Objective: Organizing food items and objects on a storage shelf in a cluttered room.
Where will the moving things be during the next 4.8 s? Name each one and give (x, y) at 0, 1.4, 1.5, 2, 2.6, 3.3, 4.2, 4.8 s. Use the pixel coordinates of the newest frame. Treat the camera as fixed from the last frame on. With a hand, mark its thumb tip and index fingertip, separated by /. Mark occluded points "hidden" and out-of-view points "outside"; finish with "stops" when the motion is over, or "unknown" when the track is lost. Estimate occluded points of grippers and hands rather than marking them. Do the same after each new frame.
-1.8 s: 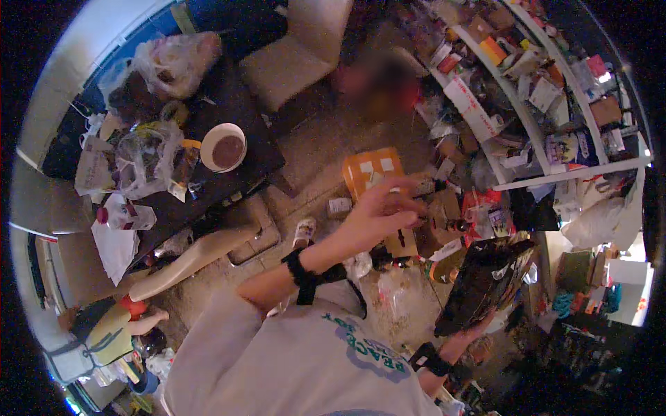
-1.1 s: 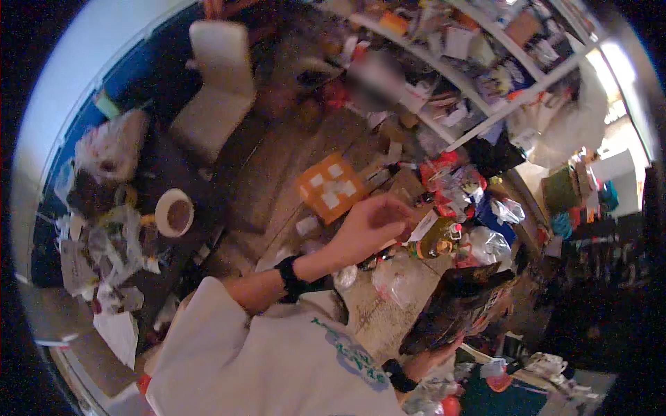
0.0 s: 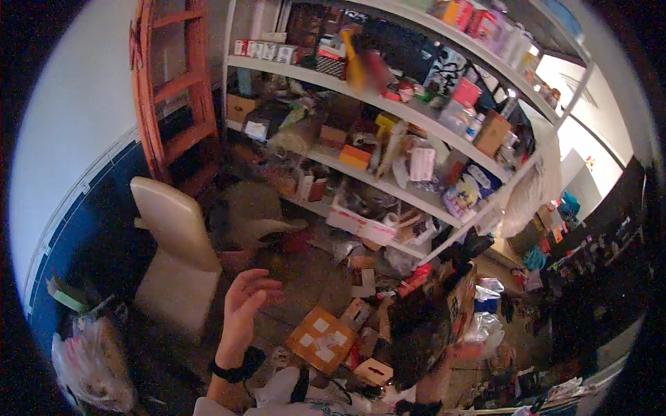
brown and gold beef jerky bags: (432, 317) (287, 213) (289, 211) (308, 169) (295, 150) hidden hidden hidden
left hand: (268, 293)/(267, 273) (222, 242)/(240, 229) (226, 235)/(243, 226) (299, 187)/(282, 176) (290, 167)/(272, 158) (274, 140)/(272, 135) (187, 170)/(185, 170) (177, 185)/(173, 184)
right hand: (463, 345)/(453, 327) (316, 216)/(309, 222) (316, 212)/(308, 218) (324, 170)/(320, 168) (318, 166)/(316, 160) unknown

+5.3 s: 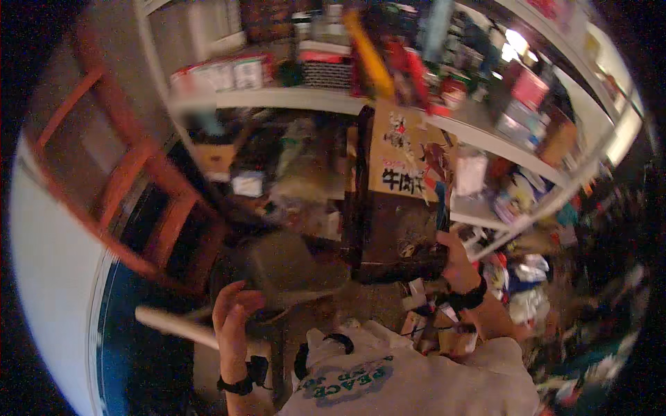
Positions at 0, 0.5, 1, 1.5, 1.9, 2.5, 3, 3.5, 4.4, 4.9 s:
brown and gold beef jerky bags: (403, 192) (466, 252) (388, 257) (381, 255) (374, 254) (371, 249) (364, 241) (320, 226) (206, 191) (204, 102)
left hand: (239, 304)/(241, 283) (400, 287)/(398, 256) (378, 286)/(362, 264) (374, 285)/(350, 260) (368, 287)/(359, 267) (355, 283)/(346, 265) (346, 285)/(341, 265) (329, 272)/(305, 256) (228, 227)/(182, 227) (187, 103)/(175, 110)
right hand: (438, 236)/(423, 227) (487, 296)/(487, 279) (420, 291)/(425, 261) (416, 291)/(416, 253) (412, 298)/(413, 257) (403, 295)/(412, 249) (401, 289)/(399, 244) (456, 243)/(448, 210) (439, 221)/(429, 206) (455, 218)/(447, 205)

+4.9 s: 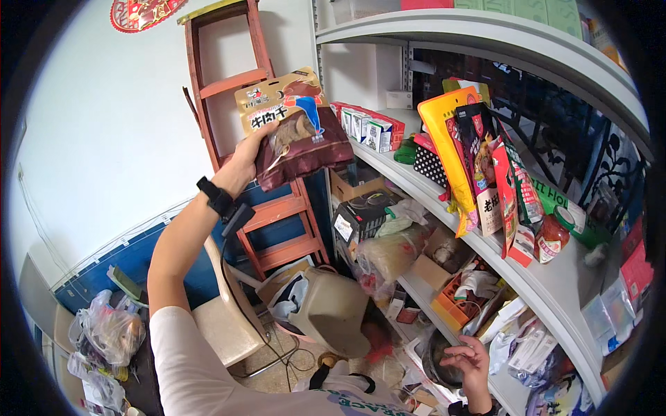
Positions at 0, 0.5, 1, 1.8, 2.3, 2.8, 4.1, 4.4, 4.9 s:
brown and gold beef jerky bags: (295, 129) (346, 101) (378, 86) (366, 71) (374, 86) (334, 92) (302, 201) (293, 209) (294, 215)
red sauce jar with green lid: (553, 236) (553, 236) (553, 236) (553, 236) (553, 236) (553, 236) (587, 248) (591, 240) (591, 240)
small flat red and white box: (522, 246) (522, 246) (522, 246) (522, 246) (522, 246) (522, 246) (522, 246) (527, 242) (543, 246)
left hand: (277, 125)/(280, 126) (336, 88)/(335, 94) (368, 76)/(367, 81) (361, 68)/(355, 70) (363, 79)/(367, 81) (323, 92)/(328, 91) (289, 248)/(266, 212) (266, 232)/(269, 224) (271, 239)/(271, 230)
right hand: (458, 356)/(462, 339) (461, 366)/(468, 344) (455, 340)/(457, 324) (454, 312)/(451, 302) (464, 316)/(461, 297) (567, 250)/(590, 226) (591, 229)/(611, 210) (515, 241)/(525, 228) (539, 259)/(560, 243)

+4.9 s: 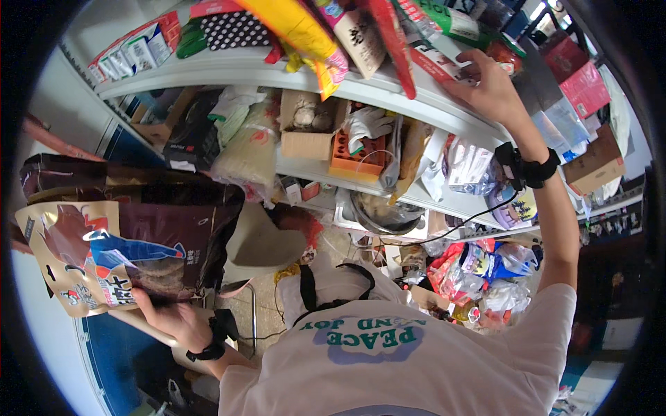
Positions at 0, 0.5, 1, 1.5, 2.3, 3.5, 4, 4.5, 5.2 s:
brown and gold beef jerky bags: (127, 239) (138, 205) (149, 183) (147, 196) (151, 199) (149, 179) (244, 79) outside outside
small flat red and white box: (439, 64) (490, 91) (505, 99) (507, 103) (509, 108) stops
dark green seasoning packet: (414, 16) (414, 16) (414, 16) (414, 16) outside outside (531, 7) stops
left hand: (137, 293)/(129, 276) (133, 259)/(142, 230) (140, 242)/(146, 214) (154, 264)/(136, 239) (156, 271)/(136, 250) (161, 263)/(137, 239) (158, 209)/(146, 144) outside (474, 25)/outside
right hand: (449, 83)/(464, 59) (503, 116)/(518, 88) (508, 120)/(528, 103) (448, 64)/(464, 47) (468, 36)/(472, 44) (425, 51)/(429, 52) (526, 89)/(512, 65) (564, 114)/(566, 99) (459, 39)/(474, 34)

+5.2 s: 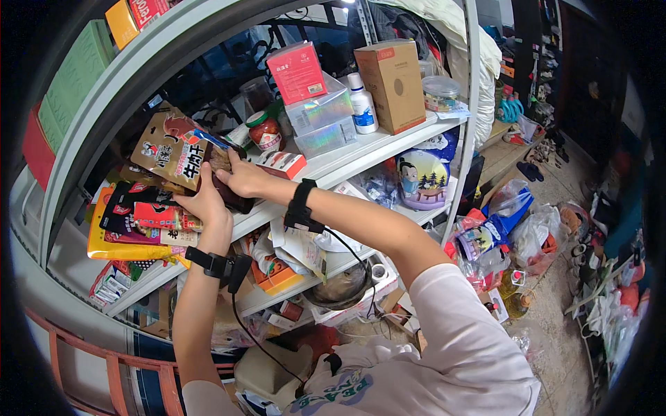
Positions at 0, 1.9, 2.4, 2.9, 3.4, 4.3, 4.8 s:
brown and gold beef jerky bags: (189, 154) (222, 172) (222, 172) (222, 172) (222, 172) (222, 172) hidden
open brown cardboard box: (227, 280) (227, 280) (237, 267) (222, 292) (239, 322) (270, 357) (277, 363)
bunch of white garlic bulbs: (231, 272) (231, 272) (231, 272) (231, 272) (231, 272) (231, 272) (255, 323)
left hand: (206, 163)/(181, 175) (266, 354)/(265, 346) (255, 358)/(253, 351) (249, 350)/(246, 343) (248, 349)/(258, 345) (278, 395)/(260, 394) (284, 398)/(256, 392)
right hand: (217, 173)/(236, 147) (285, 273)/(297, 268) (252, 253)/(260, 252) (253, 278)/(257, 280) (271, 318)/(271, 319) (300, 355)/(288, 352) (283, 373)/(277, 363)

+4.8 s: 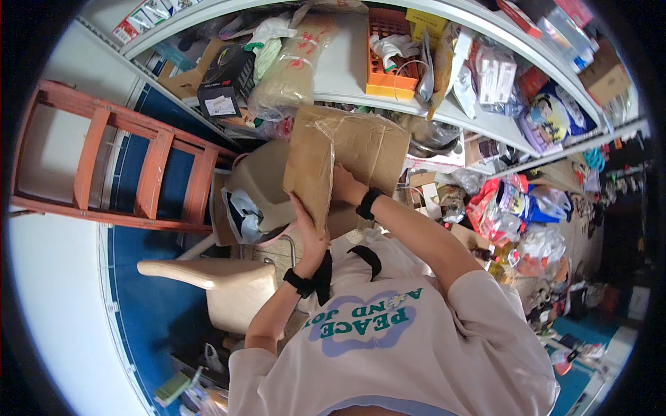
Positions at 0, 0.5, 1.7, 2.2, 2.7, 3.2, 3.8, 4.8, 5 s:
open brown cardboard box: (341, 166) (325, 178) (293, 167) (299, 179) (294, 175) (309, 181) (318, 199) (384, 167) (405, 171)
bunch of white garlic bulbs: (318, 114) (310, 176) (311, 151) (312, 164) (317, 202) (323, 205) (330, 209) (501, 217) (531, 239)
left hand: (319, 214)/(289, 193) (295, 217)/(273, 196) (275, 216)/(255, 197) (280, 217)/(253, 196) (286, 222)/(253, 200) (295, 229)/(268, 202) (295, 225)/(278, 199) (322, 188)/(314, 164) (356, 182)/(351, 174)
right hand: (322, 183)/(319, 168) (311, 187)/(319, 174) (298, 164)/(310, 137) (299, 173)/(302, 153) (293, 210)/(290, 181) (299, 208)/(298, 196) (311, 215)/(309, 216) (518, 246)/(509, 207) (526, 267)/(524, 235)

